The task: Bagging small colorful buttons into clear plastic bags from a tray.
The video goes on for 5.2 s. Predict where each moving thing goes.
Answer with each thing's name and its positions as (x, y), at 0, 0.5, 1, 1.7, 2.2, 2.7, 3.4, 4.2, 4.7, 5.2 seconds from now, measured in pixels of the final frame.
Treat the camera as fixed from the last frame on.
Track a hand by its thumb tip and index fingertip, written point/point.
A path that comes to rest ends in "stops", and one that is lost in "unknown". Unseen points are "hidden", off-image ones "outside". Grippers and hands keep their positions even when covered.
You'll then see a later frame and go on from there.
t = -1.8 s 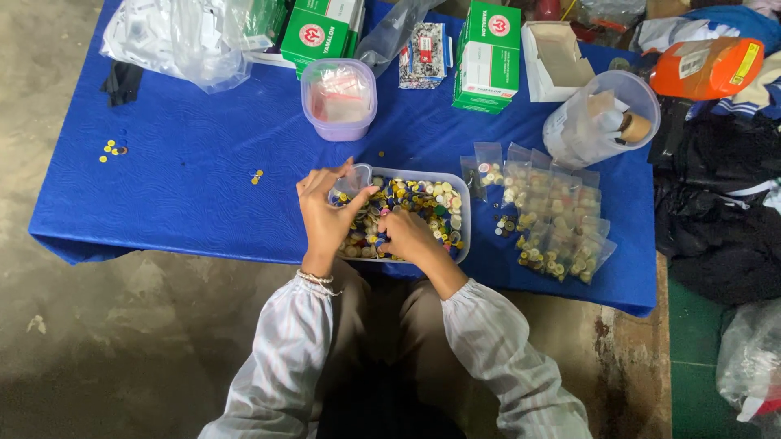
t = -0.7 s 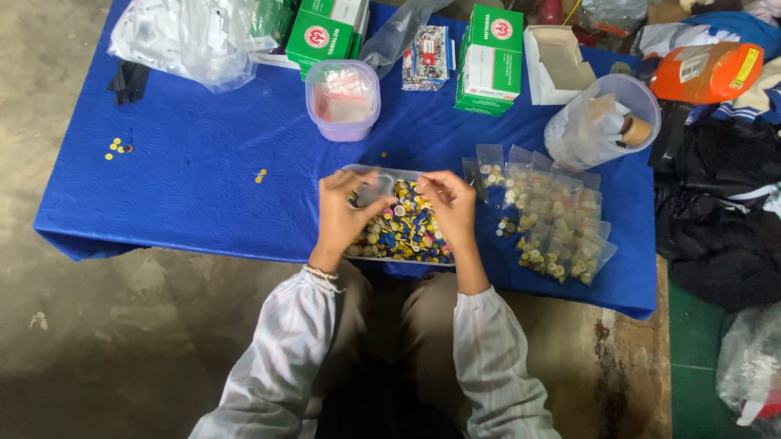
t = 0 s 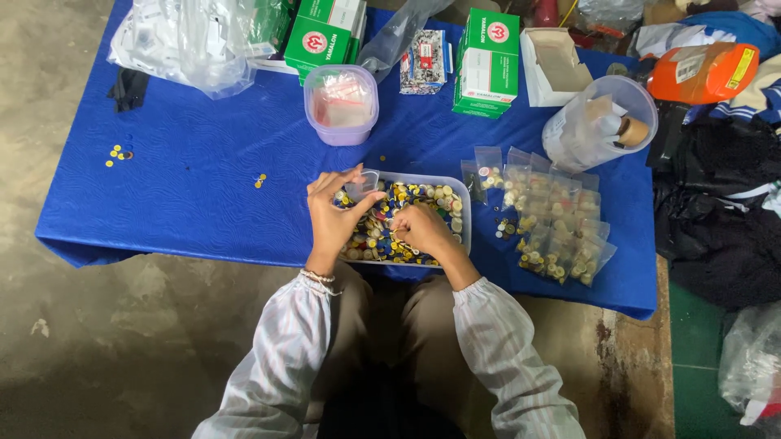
small clear plastic bag: (362, 185) (378, 200) (382, 203) (376, 199) (375, 198) (387, 203) (385, 205) (355, 179) (360, 180) (380, 201)
left hand: (384, 194)/(362, 167) (394, 207)/(384, 181) (396, 213)/(389, 187) (392, 208)/(381, 183) (390, 208)/(380, 183) (395, 215)/(389, 197) (397, 215)/(390, 196) (373, 180)/(353, 166) (382, 187)/(359, 169) (395, 213)/(386, 189)
right hand: (396, 232)/(394, 230) (422, 189)/(423, 184) (403, 191)/(395, 181) (403, 236)/(400, 225) (392, 236)/(394, 231) (407, 208)/(407, 198) (400, 203)/(394, 189) (375, 227)/(376, 222) (380, 227)/(389, 234) (413, 198)/(414, 191)

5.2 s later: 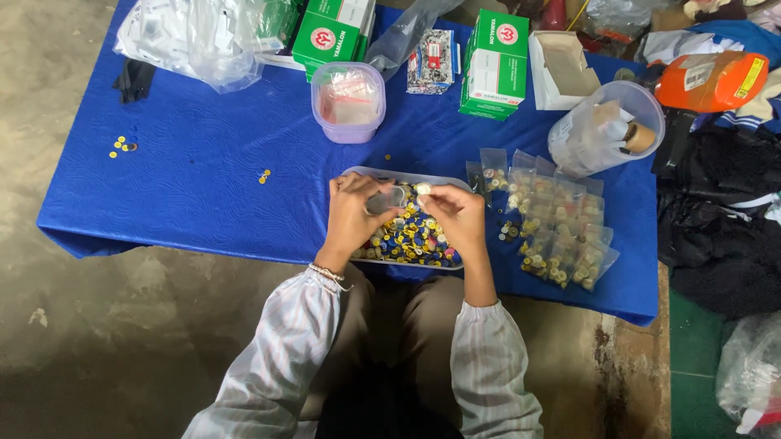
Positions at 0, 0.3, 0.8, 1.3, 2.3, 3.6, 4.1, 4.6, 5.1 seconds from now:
small clear plastic bag: (386, 200) (391, 202) (386, 192) (372, 180) (388, 198) (400, 184) (391, 173) (391, 186) (394, 199)
small white button: (423, 189) (409, 196) hidden hidden hidden hidden hidden hidden hidden
left hand: (400, 212)/(393, 188) (401, 214)/(397, 190) (403, 198)/(387, 186) (389, 186)/(366, 176) (401, 211)/(392, 189) (399, 198)/(392, 173) (387, 195)/(379, 170) (385, 201)/(384, 182) (382, 206)/(386, 191)
right hand: (419, 197)/(420, 191) (414, 203)/(408, 195) (430, 186)/(429, 175) (378, 241)/(375, 232) (417, 191)/(420, 183) (402, 210)/(397, 202) (418, 206)/(413, 197) (402, 239)/(400, 233) (424, 210)/(426, 195)

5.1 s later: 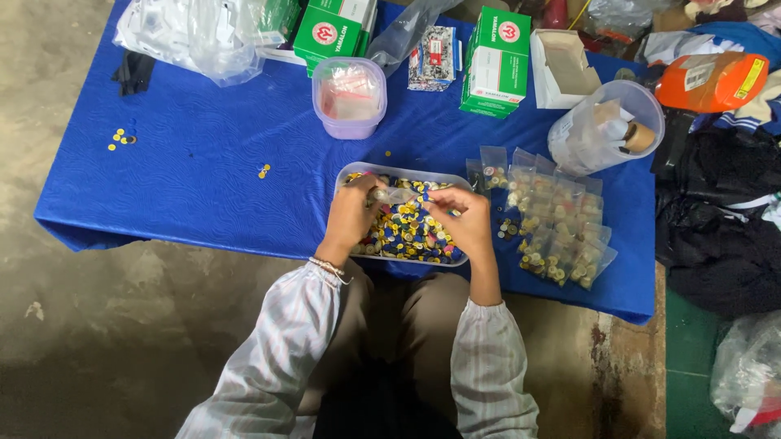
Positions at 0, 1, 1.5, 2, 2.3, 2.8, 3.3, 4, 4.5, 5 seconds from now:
small clear plastic bag: (394, 195) (396, 200) (401, 199) (404, 194) (409, 193) (400, 197) (404, 208) (404, 204) (405, 208) (400, 202)
small blue button: (426, 196) (409, 203) hidden hidden hidden hidden hidden hidden hidden hidden
left hand: (382, 202)/(387, 187) (377, 201)/(387, 192) (387, 208)/(394, 193) (401, 213)/(404, 193) (398, 207)/(404, 200) (400, 206)/(397, 205) (408, 205)/(415, 198) (401, 199)/(406, 194) (403, 200)/(406, 200) (397, 196)/(401, 195)
right hand: (424, 206)/(426, 192) (411, 202)/(409, 201) (421, 190)/(426, 195) (415, 195)/(414, 185) (425, 192)/(421, 190) (410, 204)/(412, 199) (415, 197)/(415, 193) (411, 201)/(411, 198) (411, 200)/(409, 198) (407, 206)/(409, 197)

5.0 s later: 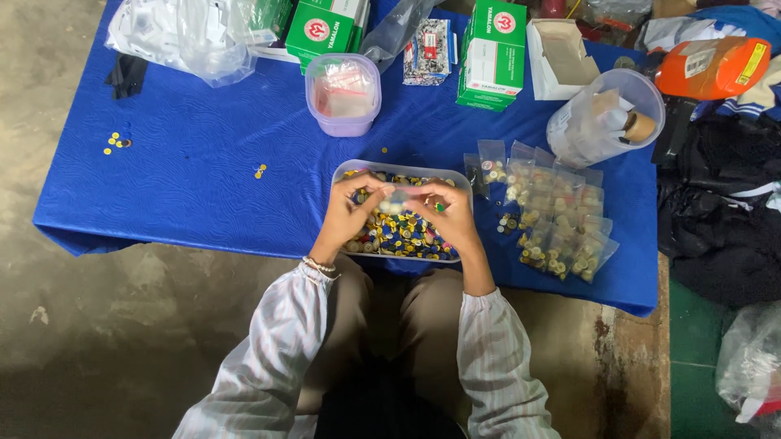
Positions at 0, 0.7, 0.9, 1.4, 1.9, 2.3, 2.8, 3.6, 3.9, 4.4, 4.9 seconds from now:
small clear plastic bag: (395, 199) (400, 199) (409, 192) (497, 180) (489, 174) stops
few loose blue and white buttons: (506, 222) (506, 222) (506, 222) (506, 222) (504, 226) (497, 227) (486, 232) hidden hidden hidden hidden
left hand: (392, 193)/(396, 192) (390, 189)/(391, 186) (402, 201)/(402, 182) (385, 187)/(391, 177) (383, 184)/(389, 175) (378, 183)/(385, 175) (375, 180)/(382, 174) (333, 101)/(331, 101) (345, 117)/(330, 92) (331, 95)/(334, 91) (333, 79)/(340, 83)
right hand: (403, 203)/(405, 194) (409, 206)/(403, 204) (414, 199)/(409, 196) (506, 185)/(509, 184) (506, 232)/(508, 218) (497, 226)/(495, 220) (498, 227)/(500, 219) (481, 230)/(480, 233) (479, 231)/(480, 229) (480, 217)/(478, 217) (481, 231)/(481, 224)

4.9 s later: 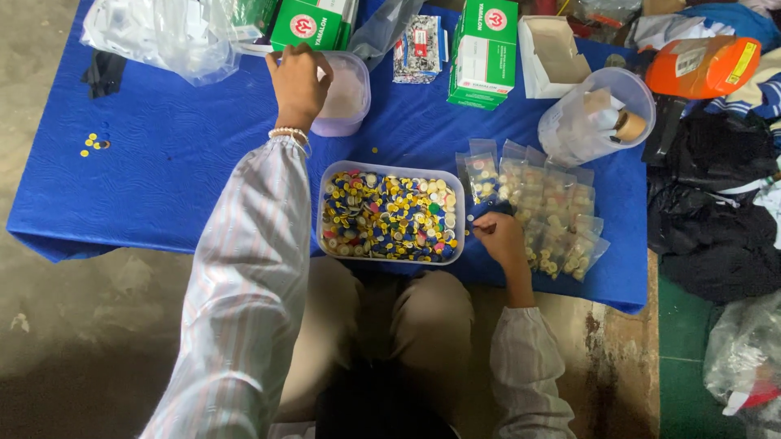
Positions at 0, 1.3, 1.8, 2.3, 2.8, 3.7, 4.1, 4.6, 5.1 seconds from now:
small clear plastic bag: (325, 76) (395, 196) (413, 176) (419, 175) (421, 175) (411, 192) (429, 182) (426, 156) (427, 166)
left hand: (322, 76)/(329, 80) (397, 176)/(398, 169) (256, 180)/(239, 171) (256, 180)/(250, 178) (256, 167)/(251, 161) (409, 172)/(409, 157) (405, 187)/(410, 184) (403, 172)/(401, 172) (410, 175)/(403, 181)
right hand: (475, 231)/(474, 224) (410, 187)/(410, 169) (431, 171)/(432, 163) (436, 170)/(440, 159) (438, 169)/(442, 161) (424, 184)/(416, 180) (426, 172)/(429, 166) (434, 167)/(437, 162) (427, 179)/(422, 175)

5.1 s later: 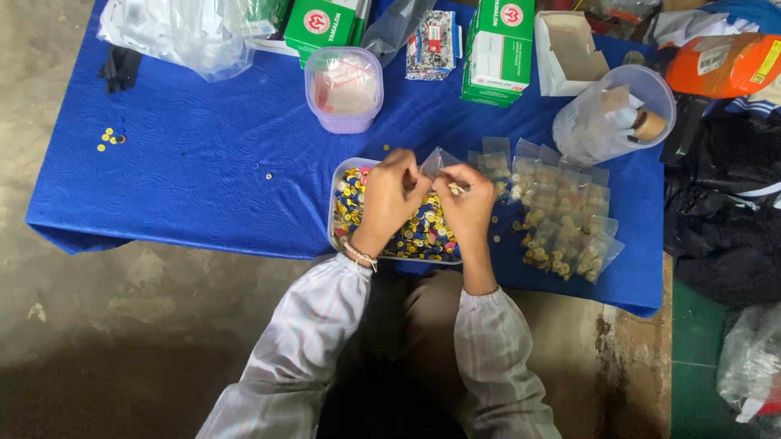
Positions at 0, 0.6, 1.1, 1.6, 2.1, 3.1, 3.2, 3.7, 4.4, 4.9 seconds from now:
small clear plastic bag: (439, 166) (430, 183) (386, 157) (384, 162) (399, 180) (368, 138) (369, 137) (385, 149) (411, 178) (353, 136)
left hand: (422, 175)/(415, 180) (433, 201)/(430, 172) (395, 168)/(385, 143) (389, 180)/(387, 146) (401, 192)/(407, 167) (389, 149)/(366, 123) (389, 150)/(367, 125) (400, 163)/(383, 128) (414, 194)/(416, 160) (367, 139)/(342, 113)
right hand: (439, 178)/(434, 174) (439, 179)/(436, 170) (416, 205)/(422, 202) (406, 219)/(403, 211) (427, 184)/(425, 176) (447, 195)/(437, 198) (442, 198)/(436, 194) (423, 206)/(419, 197) (429, 171)/(426, 159) (388, 198)/(386, 194)

